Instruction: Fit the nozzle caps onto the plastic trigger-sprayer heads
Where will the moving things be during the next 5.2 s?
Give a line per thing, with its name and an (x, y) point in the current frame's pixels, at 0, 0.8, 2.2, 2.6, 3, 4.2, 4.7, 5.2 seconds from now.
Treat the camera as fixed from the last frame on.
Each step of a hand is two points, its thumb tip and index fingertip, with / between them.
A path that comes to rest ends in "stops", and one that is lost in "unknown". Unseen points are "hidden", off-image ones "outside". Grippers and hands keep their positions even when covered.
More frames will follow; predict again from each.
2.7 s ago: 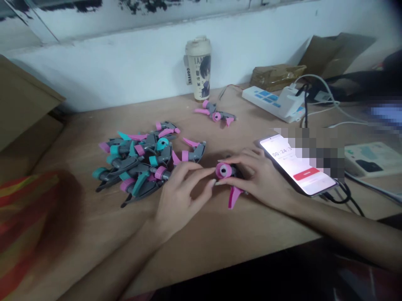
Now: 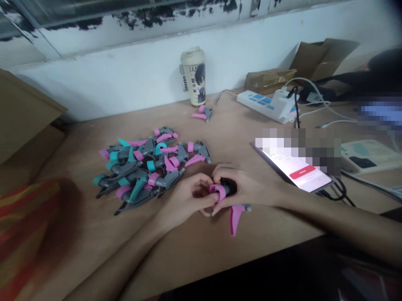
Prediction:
grey sprayer head with pink trigger and collar: (231, 197) (230, 197) (227, 196) (227, 191) (229, 183) (229, 187) stops
left hand: (220, 198)/(217, 192) (220, 199)/(214, 198) (211, 194)/(212, 199) (201, 186)/(202, 191) (208, 181)/(212, 186) (210, 188)/(211, 187) (212, 189)/(213, 189) (210, 190)/(215, 193)
right hand: (216, 214)/(222, 192) (215, 212)/(218, 195) (215, 196)/(215, 187) (215, 194)/(220, 182) (218, 193)/(215, 172) (216, 198)/(211, 178) stops

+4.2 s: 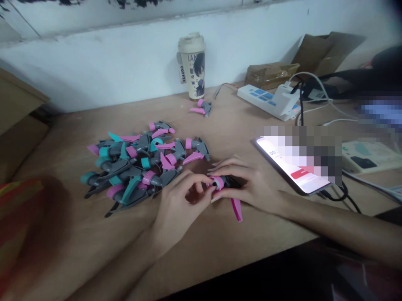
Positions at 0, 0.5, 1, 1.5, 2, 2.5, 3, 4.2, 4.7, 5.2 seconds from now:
grey sprayer head with pink trigger and collar: (229, 187) (229, 188) (230, 189) (229, 187) (230, 188) (227, 186) (225, 159) (196, 150) stops
grey sprayer head with pink trigger and collar: (202, 107) (202, 107) (202, 107) (202, 107) (202, 107) (202, 107) (202, 107) (202, 107) (211, 119) (220, 132)
small white round cap insert: (214, 183) hidden hidden hidden hidden (216, 181) (216, 152) hidden hidden hidden
left hand: (209, 189)/(210, 187) (211, 189)/(212, 190) (209, 190)/(214, 193) (211, 188)/(211, 188) (209, 191)/(211, 190) (202, 189)/(208, 186) (202, 192)/(207, 197) (204, 194)/(209, 198) (203, 194)/(210, 196) (204, 191)/(210, 194)
right hand: (215, 199)/(211, 178) (215, 199)/(210, 179) (215, 202)/(210, 181) (215, 197)/(211, 177) (216, 202)/(211, 181) (216, 199)/(212, 177) (215, 163)/(215, 149) unknown

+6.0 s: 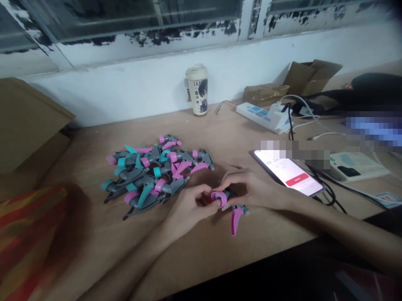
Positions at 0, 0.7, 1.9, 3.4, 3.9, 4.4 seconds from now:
grey sprayer head with pink trigger and collar: (231, 205) (230, 204) (225, 199) (226, 194) stops
left hand: (221, 202)/(217, 204) (217, 205)/(213, 208) (208, 197)/(211, 200) (210, 192)/(214, 192) (212, 193)/(213, 190) (213, 194)/(214, 197)
right hand: (225, 209)/(218, 196) (221, 211)/(216, 200) (217, 200)/(216, 192) (220, 201)/(216, 183) stops

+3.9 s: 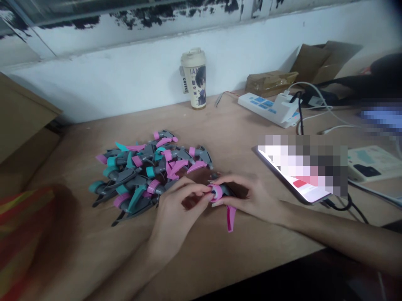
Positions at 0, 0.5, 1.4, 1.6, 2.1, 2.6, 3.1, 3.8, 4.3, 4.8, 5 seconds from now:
grey sprayer head with pink trigger and collar: (225, 198) (225, 199) (230, 167) (220, 159) (197, 163) hidden hidden hidden hidden hidden hidden
grey sprayer head with pink trigger and collar: hidden hidden hidden hidden hidden (173, 191) (174, 188) (164, 174) (163, 178) (219, 201) (232, 198)
pile of pink and teal sprayer heads: (144, 176) (144, 176) (144, 176) (144, 176) (147, 176) (151, 163) (141, 161) (129, 157) (131, 156) stops
small white round cap insert: (214, 192) (213, 192) (222, 160) hidden hidden hidden hidden hidden hidden hidden hidden
left hand: (210, 197)/(211, 194) (211, 198)/(212, 202) (177, 183)/(185, 178) (123, 180)/(122, 167) (123, 179)/(109, 165) (134, 161)/(118, 151) (180, 213)/(167, 179) (170, 191)/(155, 166) (159, 189)/(152, 175) (211, 188)/(206, 196) (217, 183)/(219, 190)
right hand: (217, 207)/(213, 186) (218, 206)/(213, 187) (223, 167)/(221, 156) (210, 154)/(210, 144) (187, 180)/(192, 144) (170, 169)/(174, 138) (181, 179)/(182, 141) (151, 139)/(163, 125) (164, 159)/(163, 135) (223, 203)/(214, 189) (234, 187)/(221, 170)

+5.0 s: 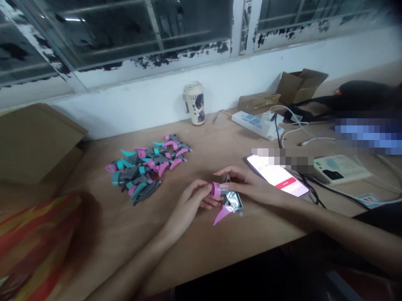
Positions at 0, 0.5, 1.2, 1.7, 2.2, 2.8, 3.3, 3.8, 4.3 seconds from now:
grey sprayer head with pink trigger and collar: (226, 200) (215, 203) (212, 197) (217, 192) (222, 184) (216, 193) stops
small white round cap insert: hidden hidden hidden hidden (195, 179) (207, 185) (207, 188) stops
left hand: (211, 185)/(213, 191) (207, 198)/(205, 193) (202, 193)/(200, 187) (204, 190)/(205, 194) (193, 183)/(194, 187) (203, 185)/(204, 189) (204, 189)/(206, 188) (203, 190)/(206, 191) (205, 191)/(206, 192)
right hand: (224, 188)/(215, 176) (209, 189)/(203, 180) (206, 201)/(201, 184) (211, 192)/(208, 184) (211, 187)/(212, 176) (211, 196)/(206, 180) (211, 199)/(204, 179) (212, 199)/(204, 183) (213, 199)/(206, 184)

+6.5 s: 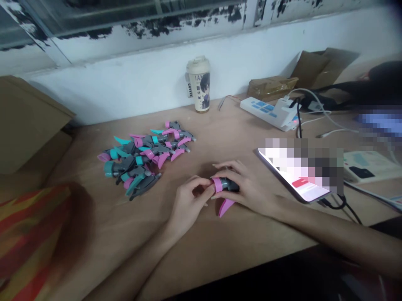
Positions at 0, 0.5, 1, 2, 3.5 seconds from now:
grey sprayer head with pink trigger and collar: (225, 190) (232, 137) (233, 133) (235, 125) (235, 125)
grey sprayer head with pink trigger and collar: hidden hidden hidden (206, 151) (227, 194)
left hand: (215, 187)/(215, 189) (212, 187)/(214, 192) (210, 186)/(212, 193) (205, 183)/(207, 184) (218, 196)/(219, 189)
right hand: (218, 196)/(214, 180) (223, 141)/(224, 135) unknown

